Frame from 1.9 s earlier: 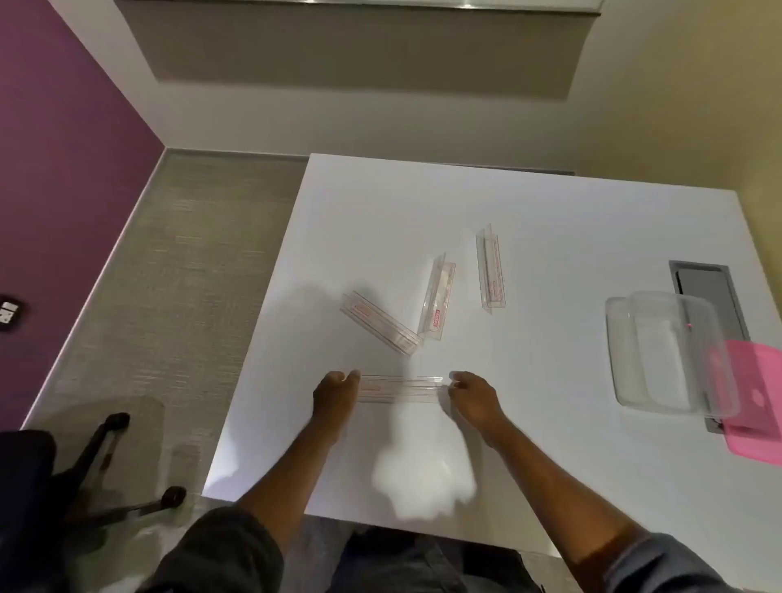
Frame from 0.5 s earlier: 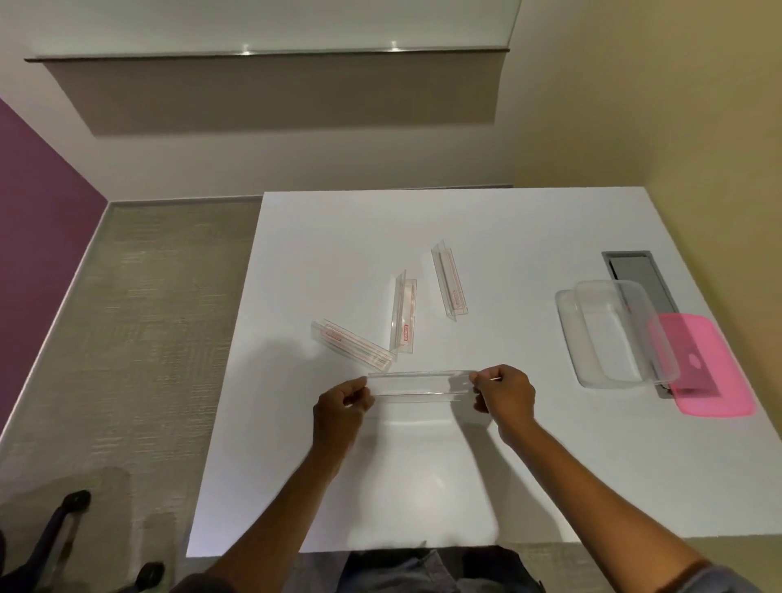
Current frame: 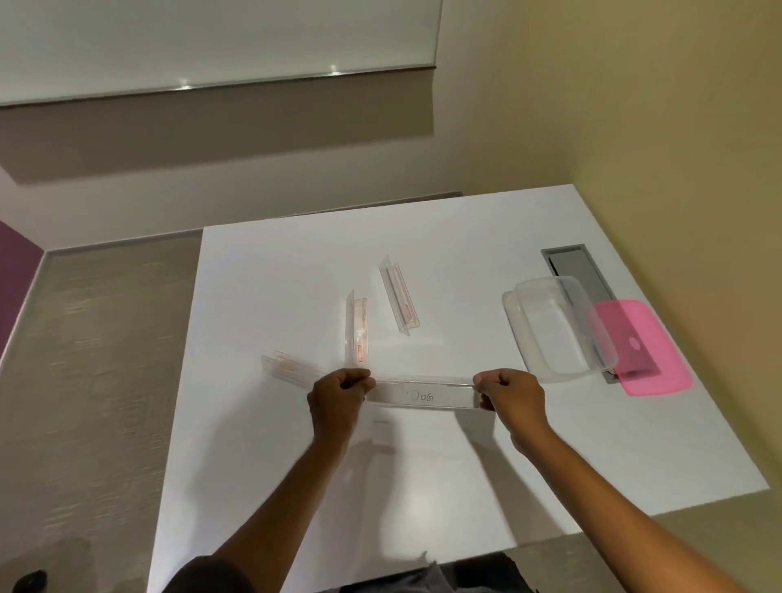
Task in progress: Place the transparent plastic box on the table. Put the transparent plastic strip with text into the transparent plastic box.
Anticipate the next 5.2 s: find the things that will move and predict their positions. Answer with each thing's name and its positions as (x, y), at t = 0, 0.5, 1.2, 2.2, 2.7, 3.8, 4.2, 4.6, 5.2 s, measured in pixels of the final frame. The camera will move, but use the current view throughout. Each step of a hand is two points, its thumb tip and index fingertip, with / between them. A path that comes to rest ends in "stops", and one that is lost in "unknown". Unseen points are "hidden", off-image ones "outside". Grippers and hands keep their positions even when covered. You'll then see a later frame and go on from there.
transparent plastic strip with text: (423, 394) (503, 337) (564, 316) (550, 328) (549, 332) (548, 333) (536, 331) stops
left hand: (375, 380)/(372, 375) (465, 308)/(463, 303) (536, 273)/(548, 271) (538, 297)/(540, 294) (543, 298)/(540, 293) (534, 288)/(538, 294) (511, 285)/(515, 284) (444, 310)/(440, 305) (399, 321)/(400, 311)
right hand: (487, 384)/(479, 387) (556, 365)/(562, 374) (589, 345)/(585, 347) (574, 325)/(570, 343) (571, 328)/(564, 354) (569, 323)/(565, 339) (575, 319)/(570, 329) (507, 297)/(502, 301) (410, 310)/(414, 316)

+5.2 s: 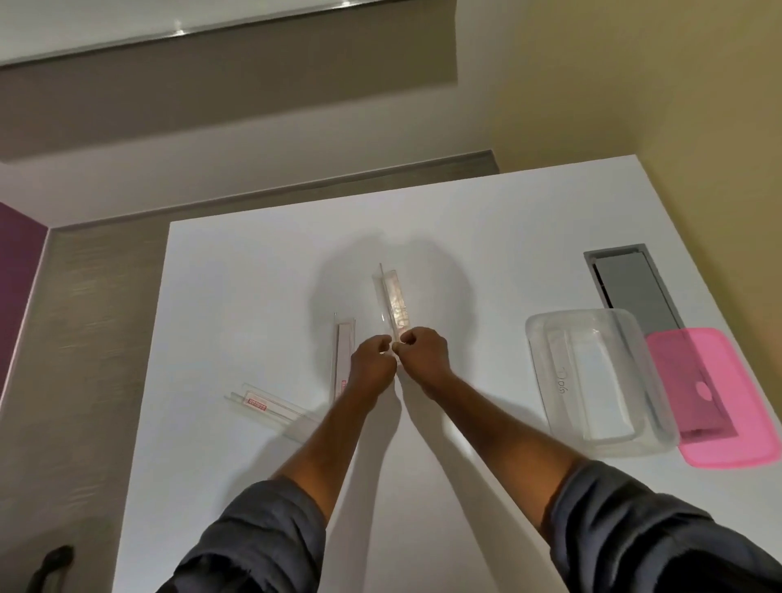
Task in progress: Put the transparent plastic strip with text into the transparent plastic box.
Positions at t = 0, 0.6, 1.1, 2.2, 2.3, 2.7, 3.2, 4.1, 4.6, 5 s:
transparent plastic strip labelled SUPERMAN: (395, 304) (397, 312) (406, 326) (457, 348) (474, 354) (537, 371) (594, 376) (566, 372) (559, 373) (555, 383)
left hand: (387, 360)/(390, 343) (387, 351)/(395, 350) (408, 335)/(412, 344) (453, 369)/(457, 365) (465, 375)/(469, 371) (530, 392)/(533, 388) (587, 405)/(592, 400) (596, 387)/(574, 384) (586, 400)/(586, 392) (528, 389)/(545, 388)
right hand: (401, 348)/(405, 356) (414, 357)/(406, 358) (439, 359)/(425, 360) (489, 379)/(480, 373) (500, 374)/(490, 370) (561, 387)/(553, 378) (615, 395)/(612, 396) (585, 393)/(593, 382) (576, 400)/(587, 384) (591, 367)/(590, 358)

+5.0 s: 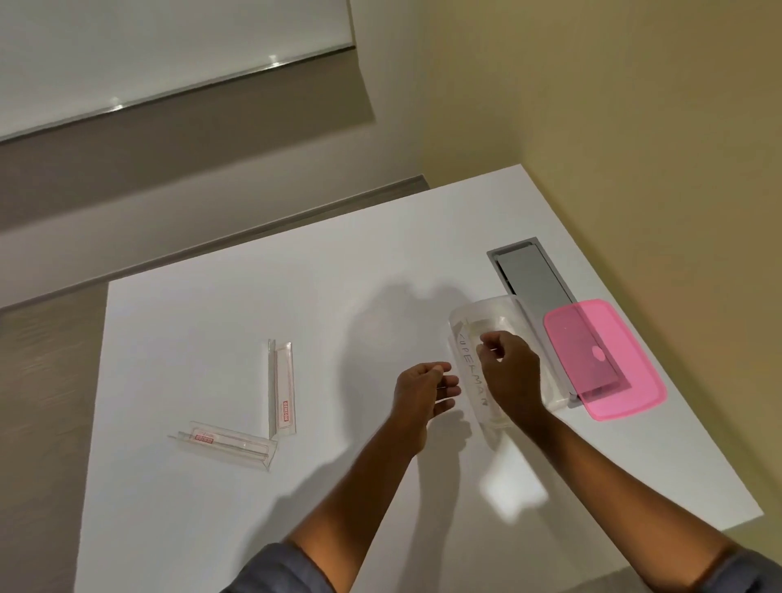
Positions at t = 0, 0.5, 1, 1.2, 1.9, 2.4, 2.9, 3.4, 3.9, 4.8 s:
transparent plastic strip labelled BATMAN: (281, 389) (281, 389) (281, 389) (279, 381) (272, 377) (276, 398) (292, 393) (308, 394) (336, 380) (430, 357)
left hand: (431, 374)/(446, 371) (298, 416)/(312, 409) (241, 445)/(245, 434) (247, 443)/(248, 428) (263, 419)/(267, 416) (253, 394)/(266, 398) (255, 389)/(251, 389) (250, 391)/(254, 390) (270, 397)/(278, 394) (376, 356)/(387, 353)
right hand: (481, 346)/(481, 339) (325, 394)/(325, 388) (263, 431)/(273, 427) (261, 430)/(275, 436) (283, 420)/(282, 426) (310, 411)/(297, 414) (311, 408)/(317, 386) (330, 402)/(332, 379) (369, 368)/(364, 372) (477, 353)/(471, 355)

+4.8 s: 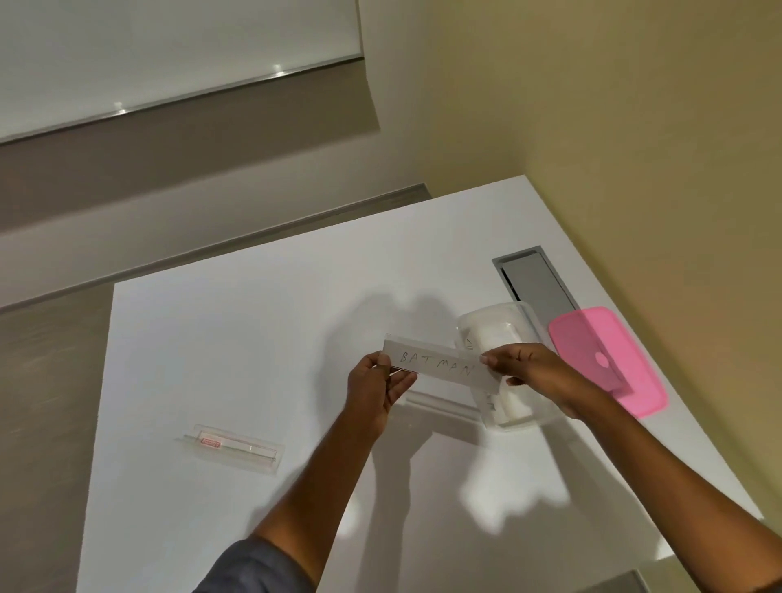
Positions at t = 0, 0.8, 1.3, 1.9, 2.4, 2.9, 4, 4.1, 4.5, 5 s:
transparent plastic strip labelled BATMAN: (440, 362) (517, 351) (511, 365) (508, 370) stops
left hand: (388, 360)/(398, 357) (484, 331)/(484, 335) (494, 338)/(492, 347) (488, 336)/(490, 350) (446, 342)/(460, 357) (320, 413)/(333, 412) (204, 477)/(213, 474) (199, 479)/(207, 475) (178, 482)/(182, 469) (154, 471)/(161, 454)
right hand: (489, 358)/(482, 360) (530, 366)/(533, 359) (518, 371)/(530, 367) (517, 381)/(522, 378) (509, 359)/(513, 359) (381, 387)/(385, 396) (258, 464)/(254, 467) (257, 461)/(249, 465) (260, 451)/(237, 457) (253, 447)/(246, 448)

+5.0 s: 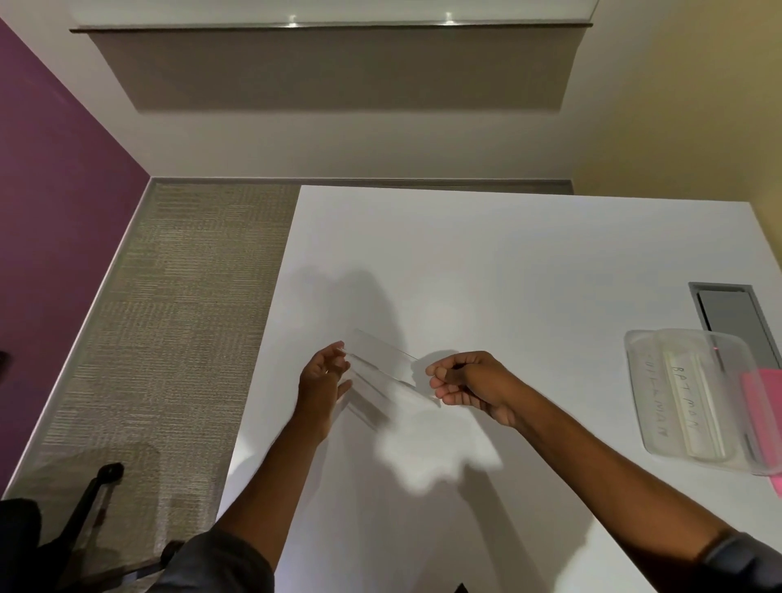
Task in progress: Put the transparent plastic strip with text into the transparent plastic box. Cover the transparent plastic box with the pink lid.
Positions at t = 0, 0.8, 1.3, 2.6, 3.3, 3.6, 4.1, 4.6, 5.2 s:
transparent plastic strip labelled ELEPHANT: (393, 368) (426, 361) (478, 360) (725, 387) (741, 395) (732, 394) (737, 394) (778, 409) (778, 409)
left hand: (339, 362)/(343, 350) (365, 362)/(368, 358) (413, 360)/(418, 357) (655, 341)/(651, 340) (737, 375)/(732, 375) (737, 393)/(720, 395) (747, 398)/(735, 406) (747, 397)/(763, 400) outside
right hand: (442, 377)/(432, 375) (483, 334)/(465, 354) (531, 339)/(513, 353) (749, 409)/(732, 395) (725, 410)/(737, 411) (718, 407)/(725, 416) (725, 412)/(715, 418) outside/(775, 403) outside

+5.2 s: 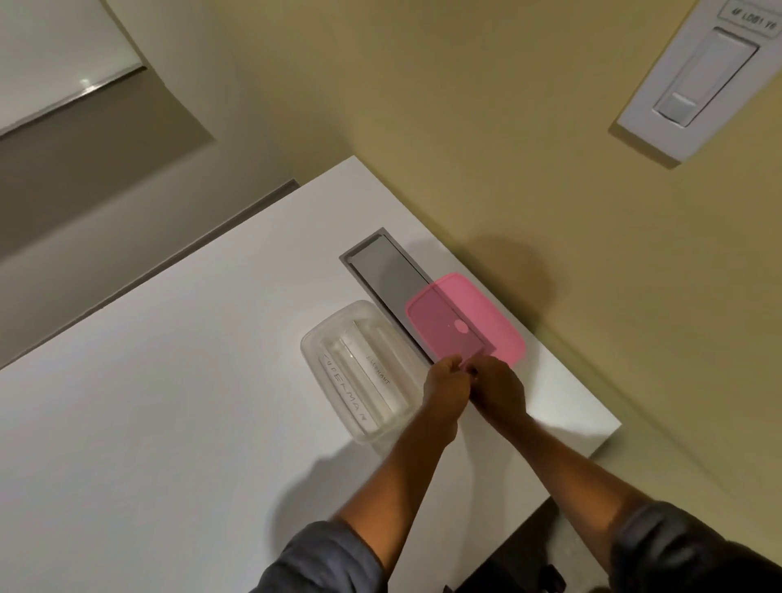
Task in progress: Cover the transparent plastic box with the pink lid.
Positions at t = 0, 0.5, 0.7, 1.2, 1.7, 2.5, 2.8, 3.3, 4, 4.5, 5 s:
pink plastic lid: (464, 329) (467, 323) (464, 316) (434, 306) (412, 312) (369, 360) (369, 365) stops
left hand: (467, 383)/(477, 368) (466, 388)/(477, 373) (463, 361)/(483, 354) (433, 325)/(450, 328) (377, 358)/(376, 346) (330, 399)/(331, 390) (330, 405)/(336, 398) (331, 413)/(331, 405) (338, 414)/(332, 408) (337, 419)/(338, 418) (338, 415)/(340, 420)
right hand: (469, 379)/(468, 378) (462, 367)/(473, 369) (464, 352)/(471, 354) (458, 338)/(453, 333) (477, 332)/(464, 323) (424, 371)/(422, 365) (421, 375)/(423, 365) (422, 380)/(425, 371) (427, 385)/(429, 378) (426, 386)/(426, 380) (419, 377)/(425, 373)

